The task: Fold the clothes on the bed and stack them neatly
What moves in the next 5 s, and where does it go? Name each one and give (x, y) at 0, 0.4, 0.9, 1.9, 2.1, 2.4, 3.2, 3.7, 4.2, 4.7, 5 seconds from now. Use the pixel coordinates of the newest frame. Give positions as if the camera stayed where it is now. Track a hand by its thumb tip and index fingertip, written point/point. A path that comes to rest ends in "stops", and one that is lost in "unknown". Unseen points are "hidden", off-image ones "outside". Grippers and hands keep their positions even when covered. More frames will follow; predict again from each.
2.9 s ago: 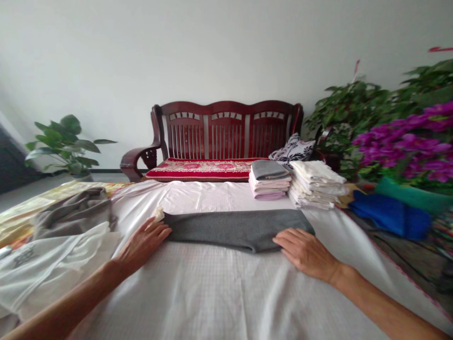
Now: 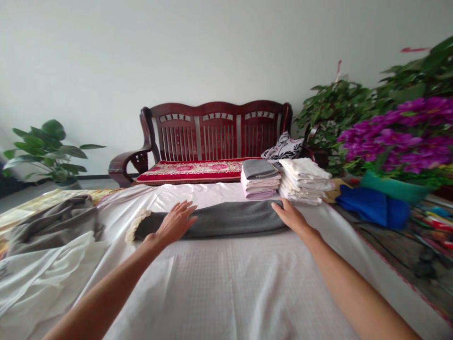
dark gray pants with cream lace cuffs: (219, 221) (219, 221) (220, 221) (222, 220) (222, 220) (219, 220) (204, 223) (203, 223) (200, 221) (194, 222) (194, 223)
left hand: (195, 218)/(198, 207) (227, 240)/(230, 220) (224, 235)/(227, 220) (200, 227)/(205, 219) (236, 241)/(237, 225) (246, 252)/(249, 233) (216, 208)/(212, 206) (226, 202)/(226, 204) (202, 205)/(202, 206) (195, 211)/(195, 211) (194, 214)/(193, 213)
right hand: (274, 203)/(278, 199) (277, 211)/(282, 201) (249, 220)/(251, 207) (276, 210)/(281, 211) (277, 210)/(278, 213) (273, 200)/(273, 200) (237, 222)/(232, 204) (243, 227)/(237, 208) (239, 227)/(237, 207) (237, 229)/(223, 220) (231, 231)/(223, 221)

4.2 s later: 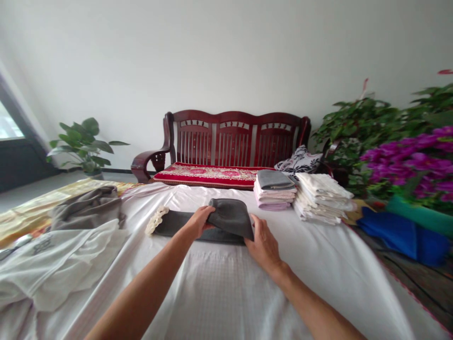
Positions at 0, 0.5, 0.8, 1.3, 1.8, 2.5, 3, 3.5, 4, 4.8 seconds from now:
left hand: (216, 208)/(216, 209) (208, 214)/(208, 214) (206, 217)/(205, 215) (190, 224)/(193, 213) (234, 243)/(237, 243) (235, 239)/(233, 244) (235, 240)/(234, 245) (235, 241)/(234, 246) (226, 221)/(228, 214) (209, 215)/(209, 205)
right hand: (251, 235)/(250, 215) (248, 236)/(235, 226) (242, 238)/(235, 227) (241, 235)/(235, 227) (245, 209)/(239, 204) (245, 206)/(241, 208) (245, 207)/(242, 209) (244, 205)/(241, 205) (231, 218)/(228, 208) (240, 215)/(241, 212)

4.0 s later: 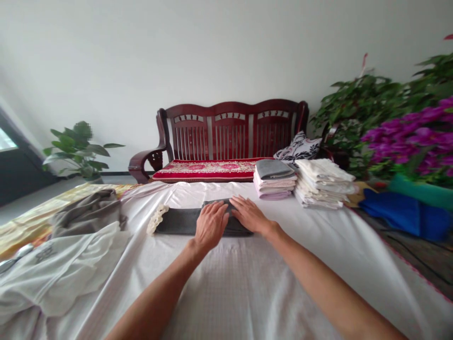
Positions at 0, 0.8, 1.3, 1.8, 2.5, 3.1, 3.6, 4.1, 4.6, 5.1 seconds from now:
dark gray pants with cream lace cuffs: (207, 220) (211, 219) (210, 219) (210, 219) (183, 211) (170, 213) (173, 213) (229, 219) (225, 219) (228, 213)
left hand: (227, 215)/(229, 208) (210, 210)/(210, 200) (213, 214)/(211, 201) (209, 217)/(208, 207) (188, 229)/(195, 228) (144, 209)/(143, 207) (156, 211)/(154, 210) (206, 208)/(205, 214) (211, 231)/(214, 220) (227, 219)/(229, 215)
right hand: (232, 211)/(229, 201) (241, 208)/(242, 205) (241, 211)/(246, 203) (241, 208)/(239, 209) unknown

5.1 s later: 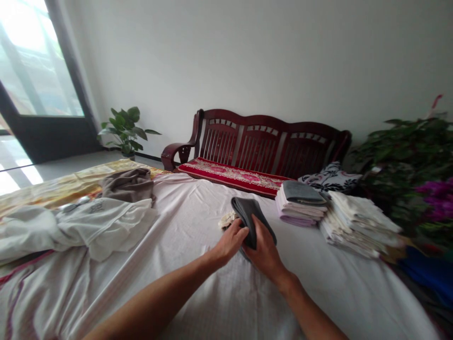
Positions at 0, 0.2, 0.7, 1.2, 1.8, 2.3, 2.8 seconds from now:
left hand: (251, 229)/(251, 225) (248, 226)/(254, 237) (234, 215)/(239, 224) (233, 219)/(233, 215) (245, 226)/(251, 220) (236, 224)/(237, 210) (240, 217)/(238, 215)
right hand: (246, 240)/(252, 214) (250, 237)/(254, 215) (257, 240)/(244, 218) (255, 243)/(242, 225) (247, 238)/(244, 223) (252, 239)/(249, 222) (255, 237)/(251, 223)

